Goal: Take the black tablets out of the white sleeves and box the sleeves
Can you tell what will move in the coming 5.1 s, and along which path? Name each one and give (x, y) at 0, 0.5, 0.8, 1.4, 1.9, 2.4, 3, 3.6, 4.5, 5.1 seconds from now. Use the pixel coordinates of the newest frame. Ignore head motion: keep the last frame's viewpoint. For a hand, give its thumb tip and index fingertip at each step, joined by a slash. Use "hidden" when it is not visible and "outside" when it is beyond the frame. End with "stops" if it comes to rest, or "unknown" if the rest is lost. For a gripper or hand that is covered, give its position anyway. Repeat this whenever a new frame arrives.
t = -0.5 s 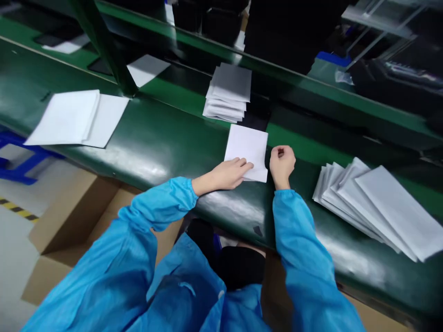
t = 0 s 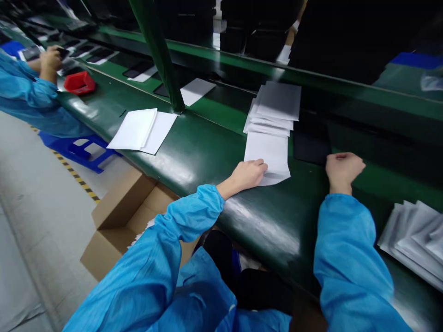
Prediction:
white sleeve: (267, 158) (259, 154) (263, 182) (241, 160) (240, 157) (264, 157) (287, 178) (309, 200) (348, 111) (341, 115)
black tablet: (311, 141) (370, 156) (369, 180) (322, 189) (316, 193) (302, 189) (297, 184) hidden hidden hidden
stack of filled white sleeves: (274, 110) (274, 110) (274, 110) (274, 110) (274, 110) (274, 110) (274, 110) (274, 110) (310, 124) (328, 130)
left hand: (261, 171)/(263, 172) (249, 167)/(256, 164) (251, 204)/(257, 203) (263, 168)/(260, 172) (261, 163)/(257, 169) (277, 175)/(269, 180) (315, 203)/(301, 206) (311, 184)/(294, 185) (310, 136)/(302, 122) (306, 114)/(302, 112)
right hand: (331, 161)/(335, 159) (354, 168)/(358, 174) (347, 208)/(352, 192) (340, 194)/(340, 193) (327, 193)/(328, 191) (320, 193)/(318, 192) (314, 194)/(316, 191) (331, 195)/(349, 187) (336, 161)/(336, 157) (346, 135)/(345, 132)

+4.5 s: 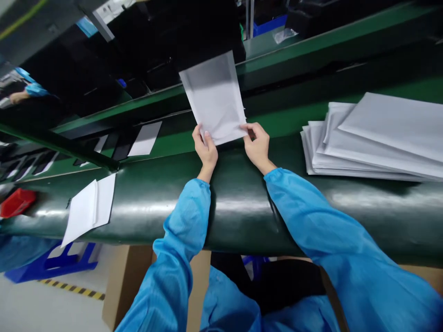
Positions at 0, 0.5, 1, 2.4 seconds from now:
white sleeve: (215, 100) (226, 99) (232, 100) (235, 188)
stack of filled white sleeves: (218, 115) (228, 113) (234, 112) (247, 202)
left hand: (207, 131)/(201, 122) (202, 114)/(205, 113) (214, 116)/(215, 114) (186, 158)/(212, 168)
right hand: (241, 133)/(239, 130) (242, 109)/(241, 107) (252, 103)/(250, 106) (260, 184)/(258, 180)

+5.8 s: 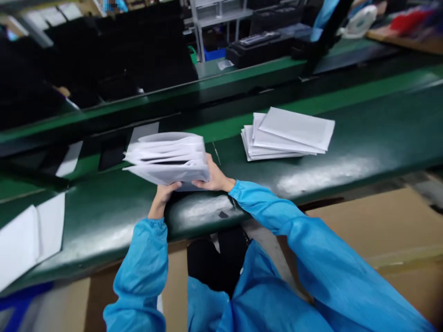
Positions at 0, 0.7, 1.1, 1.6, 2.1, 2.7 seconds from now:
stack of filled white sleeves: (168, 160) (282, 126) (303, 115) (292, 118) (300, 136) (338, 194)
stack of filled white sleeves: (288, 135) (288, 135) (288, 135) (288, 135) (295, 166) (306, 214)
left hand: (181, 181)/(177, 172) (275, 132)/(260, 114) (308, 107)/(292, 106) (302, 111)/(285, 113) unknown
right hand: (189, 185)/(192, 155) (263, 158)/(247, 140) (274, 142)/(277, 132) (273, 147)/(272, 156) (330, 169)/(312, 166) (358, 225)/(318, 207)

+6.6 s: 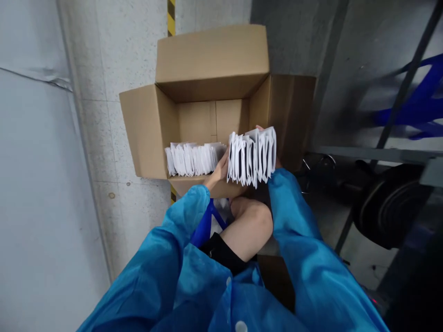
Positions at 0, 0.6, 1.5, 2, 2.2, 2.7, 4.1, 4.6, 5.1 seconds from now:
stack of filled white sleeves: (241, 160) (227, 157) (240, 170) hidden hidden hidden hidden hidden hidden
stack of filled white sleeves: (263, 155) (242, 157) (254, 169) hidden hidden hidden hidden hidden hidden
left hand: (233, 157)/(235, 149) (232, 164)/(225, 148) (221, 209)/(223, 204) outside outside outside outside outside outside

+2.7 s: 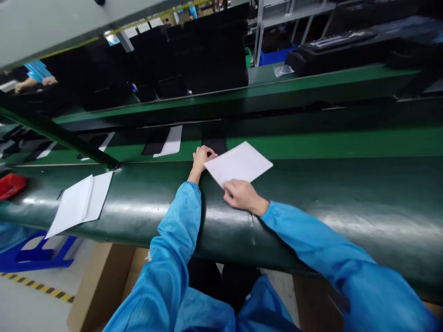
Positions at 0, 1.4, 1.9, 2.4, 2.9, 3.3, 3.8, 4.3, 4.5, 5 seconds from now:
white sleeve: (239, 166) (206, 172) (192, 180) (191, 183) (185, 181) (182, 184) (186, 172) (217, 180) (216, 181) (223, 188)
black tablet: (214, 138) (258, 150) (245, 159) (243, 162) (245, 166) (243, 171) (231, 182) (223, 182) hidden hidden
left hand: (214, 155)/(213, 156) (189, 188)/(198, 181) (196, 186)/(196, 183) (211, 185)/(212, 187) (208, 186)/(207, 185) (204, 180)/(203, 181) (204, 180)/(202, 183) (234, 196)/(231, 199) (235, 197)/(233, 202) (195, 166)/(196, 161)
right hand: (227, 189)/(226, 190) (272, 172)/(269, 162) (268, 177)/(259, 165) (263, 176)/(260, 169) (258, 176)/(262, 174) (254, 179)/(258, 177) (240, 191)/(249, 195) (230, 199)/(234, 198) (230, 195)/(232, 193) (242, 184)/(242, 186)

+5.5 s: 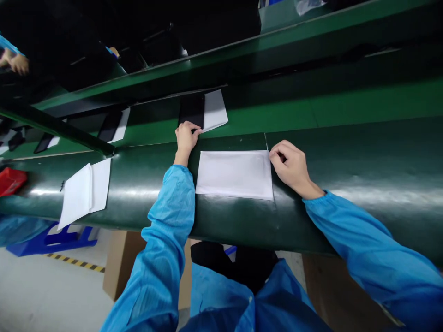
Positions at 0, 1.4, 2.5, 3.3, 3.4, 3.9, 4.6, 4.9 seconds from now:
white sleeve: (214, 111) (214, 111) (214, 111) (228, 163) (209, 178) (197, 185) (198, 182) (202, 181)
black tablet: (192, 112) (282, 200) (370, 137) (440, 136) (390, 163) (296, 174) (225, 202) (201, 205)
left hand: (199, 131)/(199, 129) (211, 181)/(208, 178) (267, 184)/(268, 176) (230, 162)/(229, 164) (217, 168)/(217, 172) (214, 159)/(211, 166) (240, 171)/(238, 177) (246, 171)/(243, 177)
right hand: (271, 153)/(271, 161) (259, 159)/(259, 161) (290, 136)/(297, 136) (294, 138)/(296, 135) (286, 144)/(286, 136) (268, 156)/(277, 144) (254, 172)/(256, 164) (245, 178)/(251, 171)

